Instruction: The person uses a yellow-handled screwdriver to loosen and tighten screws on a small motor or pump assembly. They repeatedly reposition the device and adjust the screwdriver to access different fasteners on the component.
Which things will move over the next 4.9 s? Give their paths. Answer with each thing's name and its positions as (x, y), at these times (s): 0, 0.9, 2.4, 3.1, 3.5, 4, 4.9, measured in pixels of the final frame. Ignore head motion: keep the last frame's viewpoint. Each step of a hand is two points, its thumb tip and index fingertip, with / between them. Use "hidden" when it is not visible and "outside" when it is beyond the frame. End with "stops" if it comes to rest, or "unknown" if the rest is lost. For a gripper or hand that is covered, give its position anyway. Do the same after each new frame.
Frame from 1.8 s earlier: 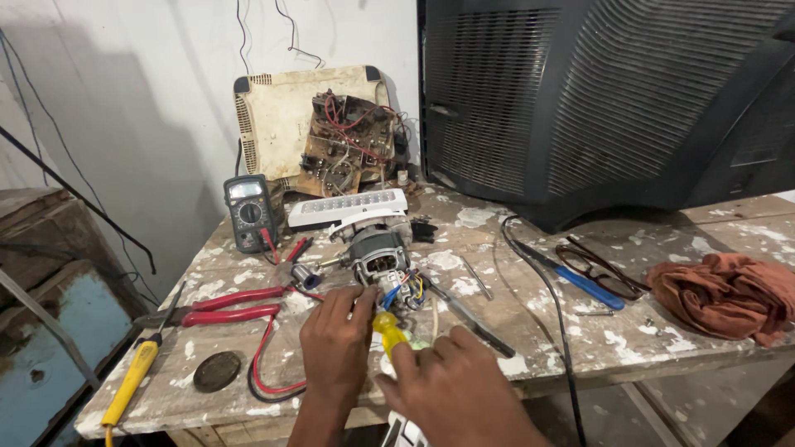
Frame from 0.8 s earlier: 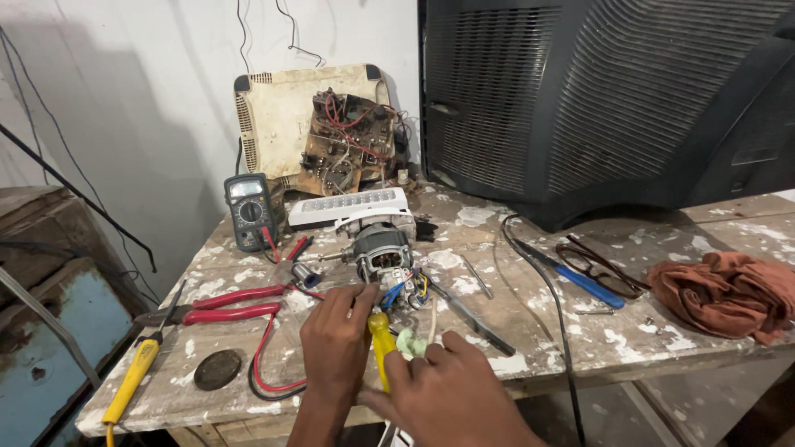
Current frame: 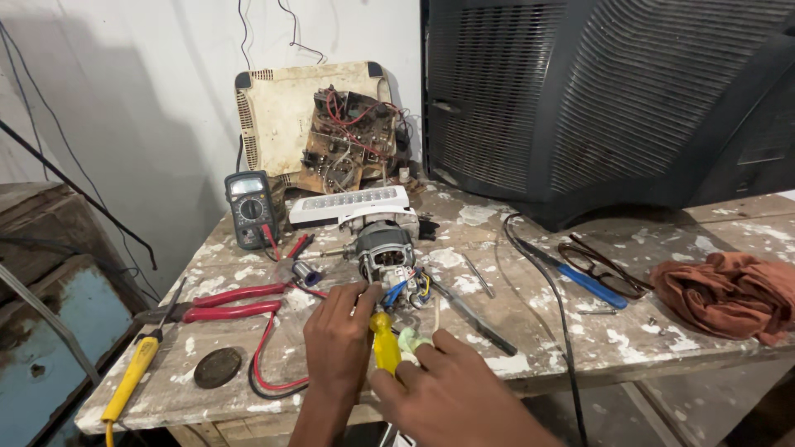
right hand: (394, 411)/(405, 388) (380, 402)/(399, 367) (376, 413)/(394, 352) (377, 388)/(413, 376) (382, 398)/(399, 374) (390, 399)/(388, 374) (371, 391)/(394, 371)

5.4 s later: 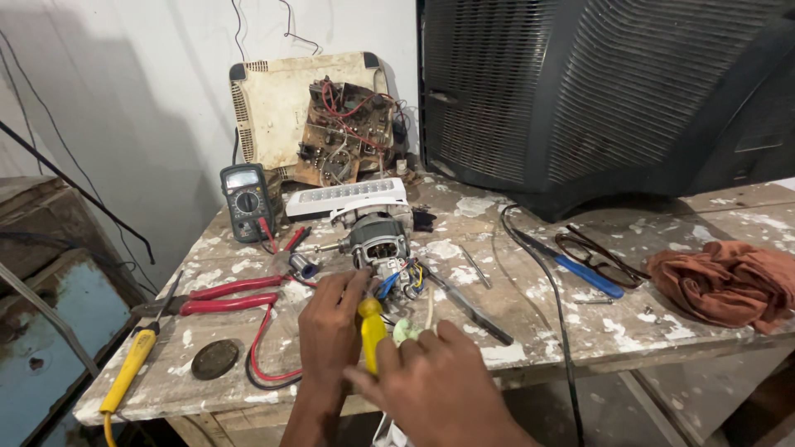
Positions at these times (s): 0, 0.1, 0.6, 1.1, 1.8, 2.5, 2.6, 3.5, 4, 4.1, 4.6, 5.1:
right hand: (360, 383)/(400, 364) (367, 392)/(385, 341) (374, 378)/(380, 333) (386, 389)/(379, 367) (370, 380)/(382, 345) (377, 381)/(399, 357) (370, 389)/(396, 354) (382, 391)/(382, 350) (393, 389)/(392, 365) (374, 386)/(400, 361) (379, 395)/(376, 354) (392, 389)/(389, 373)

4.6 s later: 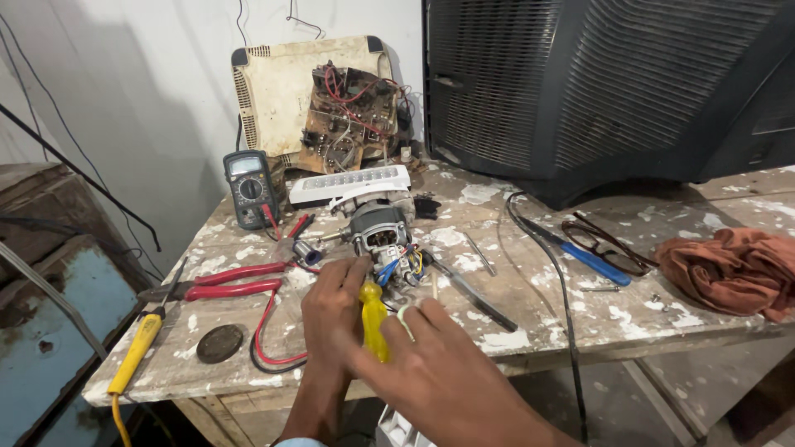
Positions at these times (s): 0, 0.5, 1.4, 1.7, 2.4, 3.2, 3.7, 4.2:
right hand: (382, 378)/(379, 338) (394, 373)/(392, 357) (368, 362)/(401, 346) (397, 375)/(386, 348) (393, 384)/(369, 363) (378, 363)/(400, 337) (369, 362)/(405, 340) (392, 372)/(385, 352)

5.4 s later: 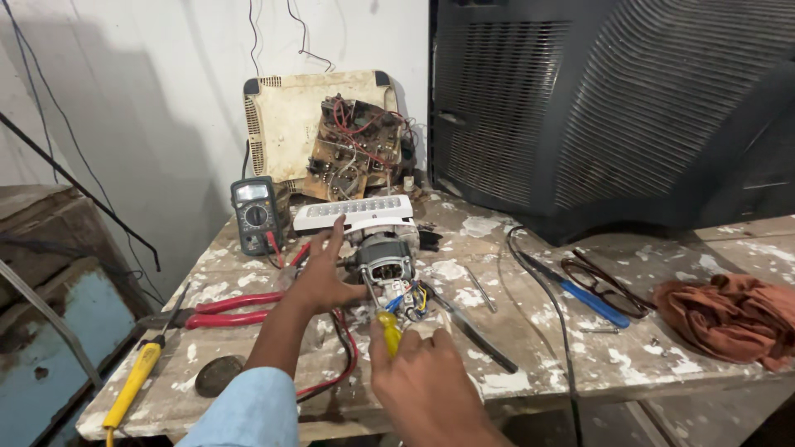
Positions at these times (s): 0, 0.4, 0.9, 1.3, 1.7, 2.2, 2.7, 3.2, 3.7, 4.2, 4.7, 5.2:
yellow-handled screwdriver: (389, 328) (417, 325) (405, 328) (423, 319) (433, 316) (430, 327) (428, 337) (434, 315) (434, 314) (435, 316) (436, 318) (431, 324)
left hand: (373, 296)/(336, 212) (384, 296)/(350, 222) (379, 296)/(344, 224) (380, 295)/(341, 224) (378, 291)/(335, 228) (371, 283)/(337, 237) stops
right hand: (401, 375)/(385, 323) (437, 362)/(410, 319) (412, 370)/(412, 320) (420, 331)/(431, 332) (434, 342)/(441, 308) (439, 367)/(437, 318) (466, 366)/(418, 324) (486, 362)/(437, 312) (483, 361)/(441, 314) (478, 364)/(442, 320) (479, 363)/(441, 324) (466, 375)/(425, 325)

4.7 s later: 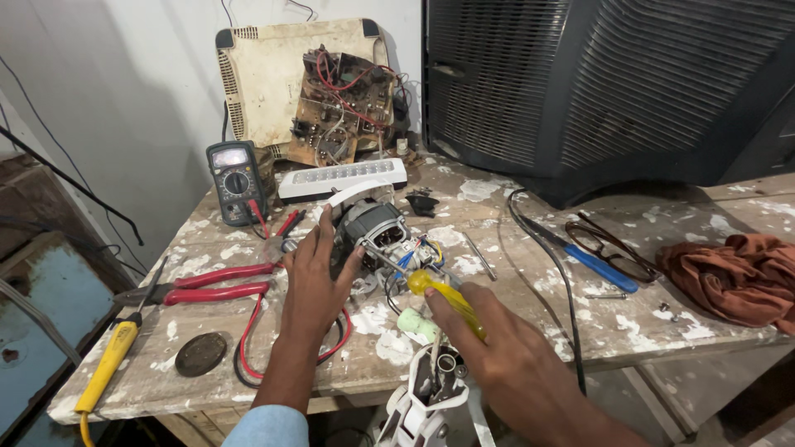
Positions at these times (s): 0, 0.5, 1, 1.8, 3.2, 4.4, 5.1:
yellow-handled screwdriver: (434, 288) (428, 295) (419, 311) hidden (411, 297) (428, 305) (419, 309)
small grey motor assembly with wires: (375, 226) (378, 230) (389, 251) (392, 238) (384, 227) (386, 236) (389, 236)
left hand: (361, 253)/(325, 207) (362, 255)/(324, 209) (394, 328)/(362, 283) (394, 288)/(380, 247) (384, 284)/(389, 256) (406, 295)/(407, 262) (401, 287)/(400, 255)
right hand: (480, 334)/(439, 294) (467, 348)/(422, 296) (432, 348)/(427, 336) (420, 328)/(419, 312) (423, 335)/(438, 302) (442, 350)/(461, 311) (453, 367)/(439, 318)

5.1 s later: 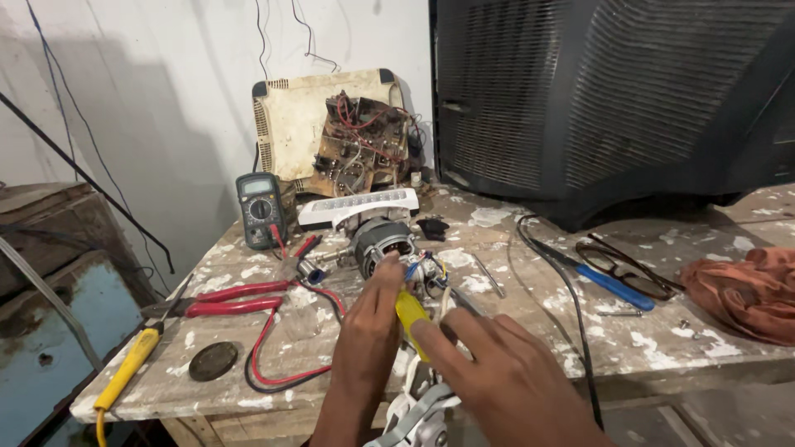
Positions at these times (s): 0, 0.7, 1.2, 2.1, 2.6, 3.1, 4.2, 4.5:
yellow-handled screwdriver: (410, 312) (431, 302) (406, 316) (404, 305) (390, 307) (382, 314) (388, 311) (390, 309)
left hand: (398, 297)/(396, 262) (411, 303)/(407, 254) (408, 293)/(381, 256) (393, 311)/(373, 263) (381, 305)/(363, 252) (389, 305)/(362, 249) (393, 296)/(368, 259) (392, 297)/(372, 253)
right hand: (446, 374)/(429, 320) (451, 344)/(485, 322) (414, 362)/(444, 338) (435, 347)/(407, 314) (394, 350)/(421, 324) (382, 354)/(413, 336) (393, 352)/(423, 335) (410, 353)/(393, 314)

